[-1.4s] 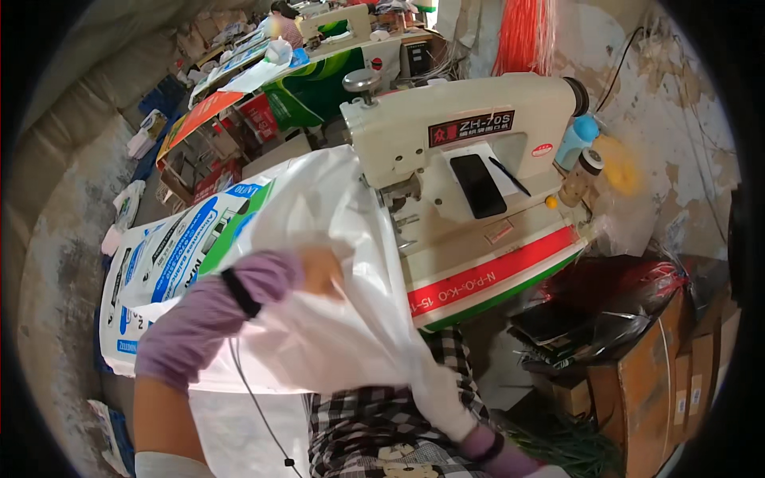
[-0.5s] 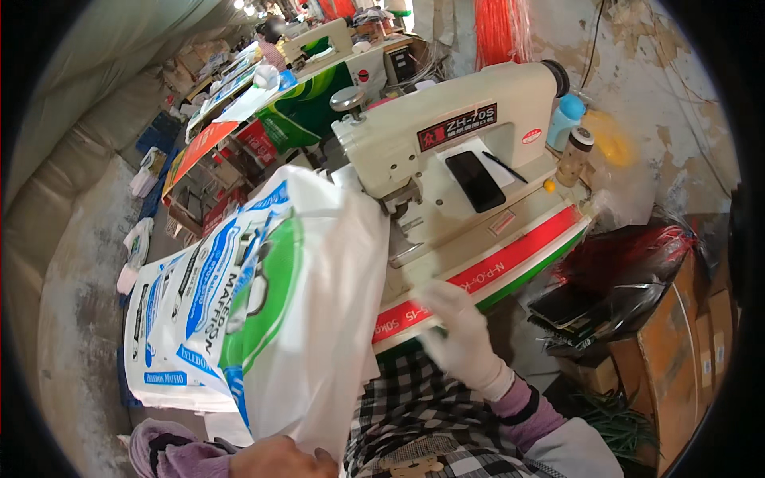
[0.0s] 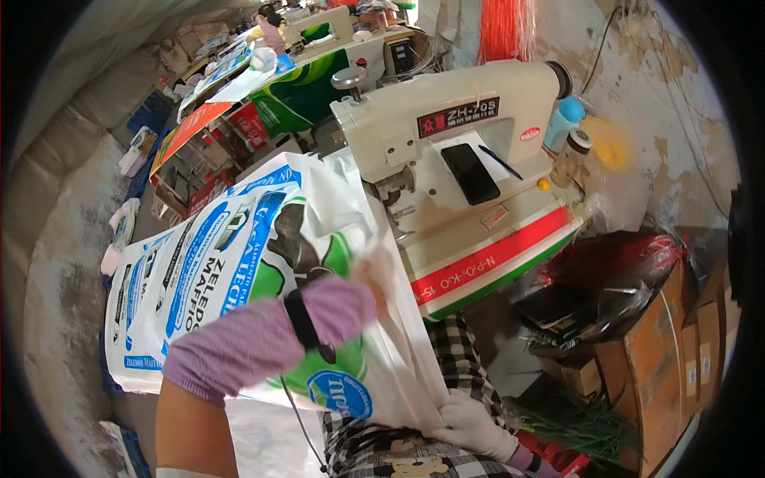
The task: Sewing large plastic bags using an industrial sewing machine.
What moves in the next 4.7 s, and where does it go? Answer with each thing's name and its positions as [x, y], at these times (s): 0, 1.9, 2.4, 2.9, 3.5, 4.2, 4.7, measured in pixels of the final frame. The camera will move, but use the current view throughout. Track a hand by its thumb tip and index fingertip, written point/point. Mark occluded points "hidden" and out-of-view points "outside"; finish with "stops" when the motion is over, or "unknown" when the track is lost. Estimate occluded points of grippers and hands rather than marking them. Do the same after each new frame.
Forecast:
white plastic bag with cow print: [305, 287] [145, 386] [162, 434] [233, 455] [269, 460] [248, 443] [273, 426]
white plastic bag with cow print: [143, 311] [143, 311] [143, 311] [143, 311] [143, 311] [143, 311] [181, 315]
left hand: [389, 336]/[383, 333] [105, 473]/[102, 445] outside outside outside [290, 456]/[278, 443] [277, 332]/[277, 331]
right hand: [426, 433]/[429, 426] [308, 463]/[288, 450] [242, 340]/[225, 321] [301, 358]/[300, 355] [328, 365]/[327, 359] [322, 373]/[318, 366] [340, 399]/[329, 392]

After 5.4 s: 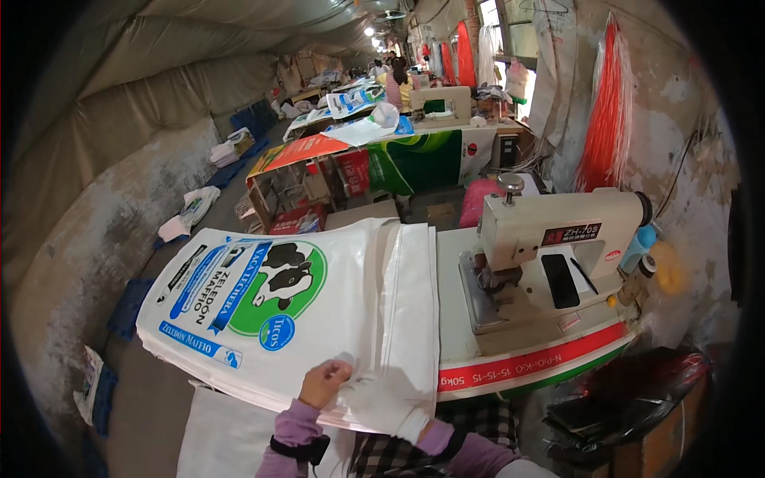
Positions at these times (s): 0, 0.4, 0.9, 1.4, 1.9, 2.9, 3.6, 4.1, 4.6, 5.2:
white plastic bag with cow print: [287, 305] [294, 338] [297, 351] [343, 333] [389, 361] [372, 262] [362, 334] [407, 312] [379, 309] [387, 337]
left hand: [346, 370]/[343, 369] [303, 474]/[299, 472] outside [355, 230]/[363, 221] [453, 280]/[464, 281] [382, 279]/[390, 272] outside [434, 333]/[439, 322] [435, 406]/[460, 400] outside
right hand: [346, 408]/[349, 403] [397, 343]/[396, 336] [448, 291]/[446, 278] [495, 408]/[490, 390] [506, 459]/[504, 450] [487, 331]/[487, 318] [478, 384]/[462, 372] [493, 383]/[503, 351] [474, 363]/[477, 354] [473, 443]/[465, 436]

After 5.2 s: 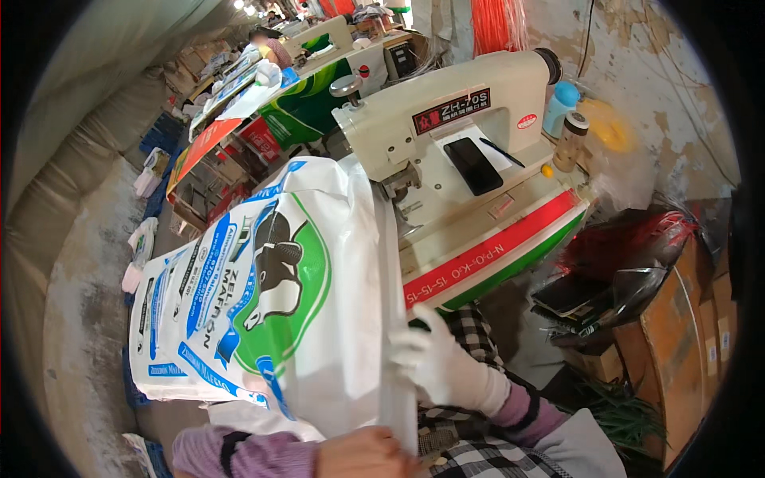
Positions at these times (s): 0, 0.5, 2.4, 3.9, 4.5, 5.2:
white plastic bag with cow print: [305, 293] [299, 269] [239, 428] [303, 466] [295, 457] [279, 452]
left hand: [398, 473]/[386, 470] [340, 296]/[334, 272] outside outside outside [341, 440]/[329, 430]
right hand: [416, 378]/[402, 373] [440, 372]/[446, 361] [302, 359]/[295, 322] [338, 375]/[329, 370] [334, 369]/[329, 354] [362, 386]/[355, 375]

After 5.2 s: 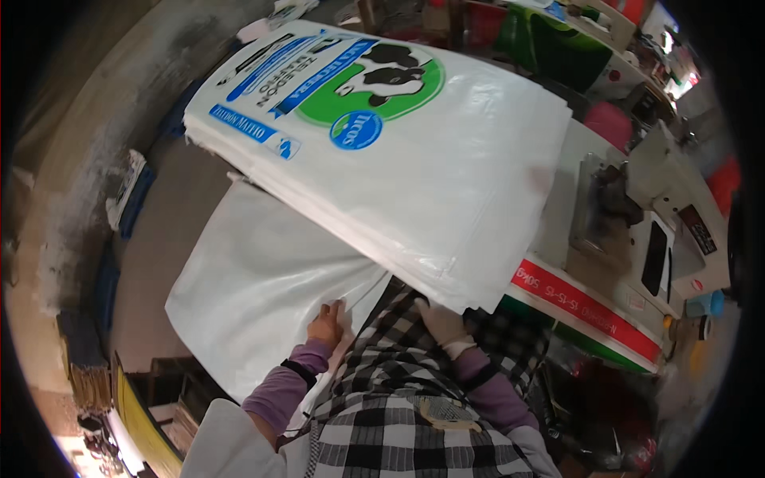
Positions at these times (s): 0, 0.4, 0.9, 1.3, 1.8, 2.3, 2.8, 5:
white plastic bag with cow print: [275, 281] [259, 298] [271, 306] [249, 299] [243, 297] [247, 288] [266, 290] [283, 274]
left hand: [340, 320]/[340, 303] [289, 402]/[272, 391] [261, 423]/[264, 419] [186, 422]/[191, 409] [171, 364]/[172, 349] [211, 377]/[213, 369] [235, 357]/[239, 356] [288, 321]/[284, 305]
right hand: [417, 300]/[421, 285] [409, 266]/[401, 252] [410, 264]/[405, 251] [401, 253]/[405, 247] [403, 259]/[402, 251] [405, 252]/[402, 241] [416, 254]/[413, 248] [383, 299]/[382, 289]

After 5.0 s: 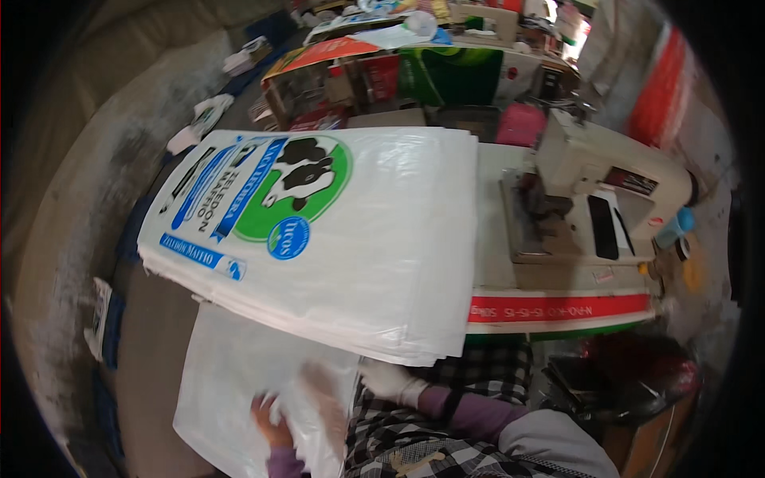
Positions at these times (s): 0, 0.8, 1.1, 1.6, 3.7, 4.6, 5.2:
white plastic bag with cow print: [263, 382] [443, 420] stops
white plastic bag with cow print: [317, 215] [305, 211] [299, 206] [294, 205] [322, 248] [422, 266] [391, 200]
left hand: [285, 420]/[276, 407] [388, 281]/[382, 271] [373, 273]/[373, 275] [370, 270]/[366, 269] [264, 146]/[268, 130] [519, 237]/[525, 228] [363, 317]/[363, 296]
right hand: [363, 375]/[358, 367] [444, 295]/[439, 284] [432, 282]/[433, 265] [379, 273]/[385, 283] [454, 365]/[451, 355] [515, 403]/[516, 387] [529, 265]/[530, 252]

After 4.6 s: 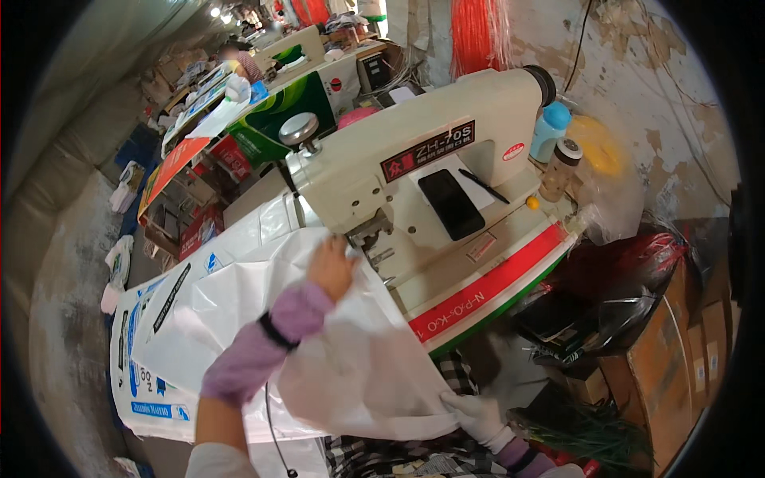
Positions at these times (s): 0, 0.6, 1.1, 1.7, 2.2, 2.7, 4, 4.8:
white plastic bag with cow print: [305, 341] [242, 311] [250, 343] [283, 313] [267, 285] [248, 347] [262, 328] [232, 335]
left hand: [355, 277]/[359, 263] [251, 423]/[243, 408] [350, 435]/[349, 416] [295, 356]/[291, 326] [350, 362]/[322, 350] outside [316, 463]/[322, 454] [178, 372]/[162, 364]
right hand: [456, 411]/[447, 399] [382, 295]/[379, 280] [392, 362]/[386, 349] [383, 357]/[390, 315] [376, 313]/[380, 281] [368, 340]/[363, 319] [396, 388]/[400, 381] [356, 416]/[354, 411]

